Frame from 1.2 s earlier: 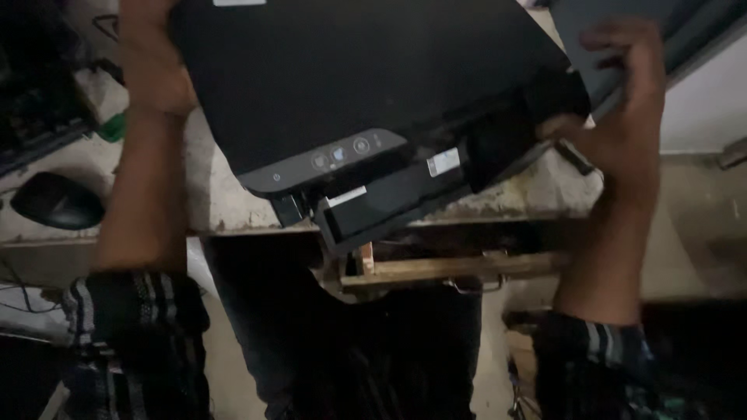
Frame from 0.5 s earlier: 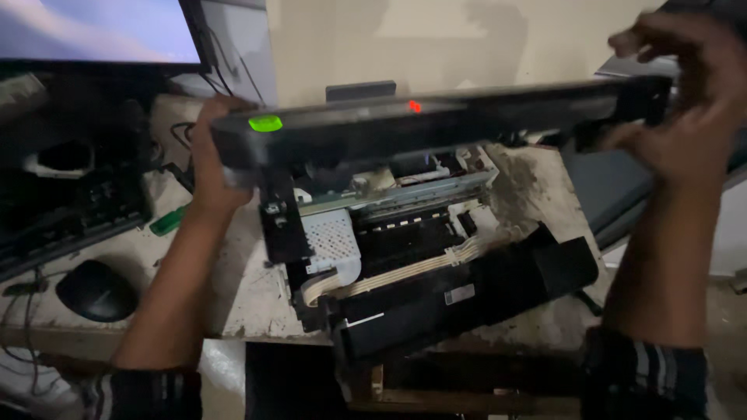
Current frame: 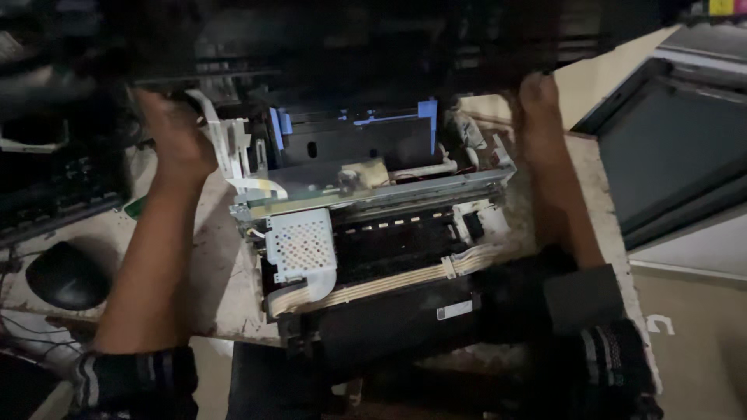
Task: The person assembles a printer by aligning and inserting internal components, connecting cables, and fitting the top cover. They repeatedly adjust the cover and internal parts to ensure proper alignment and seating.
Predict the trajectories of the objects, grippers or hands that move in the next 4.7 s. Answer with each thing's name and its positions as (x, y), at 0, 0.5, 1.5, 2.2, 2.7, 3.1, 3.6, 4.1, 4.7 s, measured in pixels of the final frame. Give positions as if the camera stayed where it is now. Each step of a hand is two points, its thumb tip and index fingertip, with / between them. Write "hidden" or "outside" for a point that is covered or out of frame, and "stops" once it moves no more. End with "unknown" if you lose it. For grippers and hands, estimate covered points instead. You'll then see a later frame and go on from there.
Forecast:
black printer top cover: (362, 41) (358, 59) hidden (364, 47) (397, 56) (398, 51) (345, 57) (346, 64) (360, 63)
white perforated print head carriage: (301, 243) (301, 243) (294, 250) (379, 235) (383, 232) (383, 232) (422, 227) (454, 221) (454, 220)
left hand: (181, 107)/(185, 57) (181, 119)/(183, 72) (222, 317)/(236, 273) (276, 329)/(324, 269) (256, 341)/(295, 283) (262, 336)/(316, 268) (302, 312)/(361, 260) (359, 304)/(392, 253) (255, 286)/(298, 270)
right hand: (524, 78)/(518, 72) (528, 85)/(515, 56) unknown

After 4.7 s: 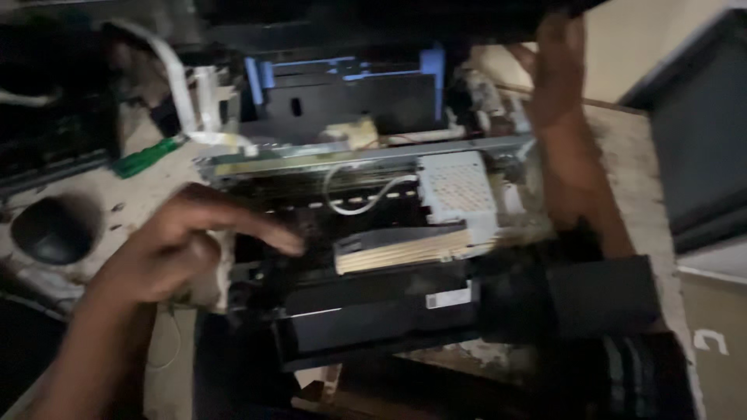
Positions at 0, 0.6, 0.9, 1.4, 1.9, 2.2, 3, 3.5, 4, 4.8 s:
black printer top cover: (373, 19) (407, 7) (405, 15) (417, 12) (366, 5) (363, 4) (361, 11) (377, 15) (396, 2) outside
left hand: (212, 242)/(274, 233) (233, 208)/(190, 166) (203, 218)/(199, 172) (225, 285)/(209, 191) (228, 270)/(204, 183) (222, 287)/(205, 180) (227, 270)/(200, 180) (223, 281)/(202, 184) (228, 273)/(201, 184) (139, 2)/outside
right hand: (554, 22)/(553, 0) (547, 32)/outside (552, 31)/outside (584, 61)/(571, 44) (589, 38)/(573, 0) (579, 37)/outside (578, 33)/(557, 10) (575, 37)/(568, 16) (578, 25)/outside (555, 16)/outside

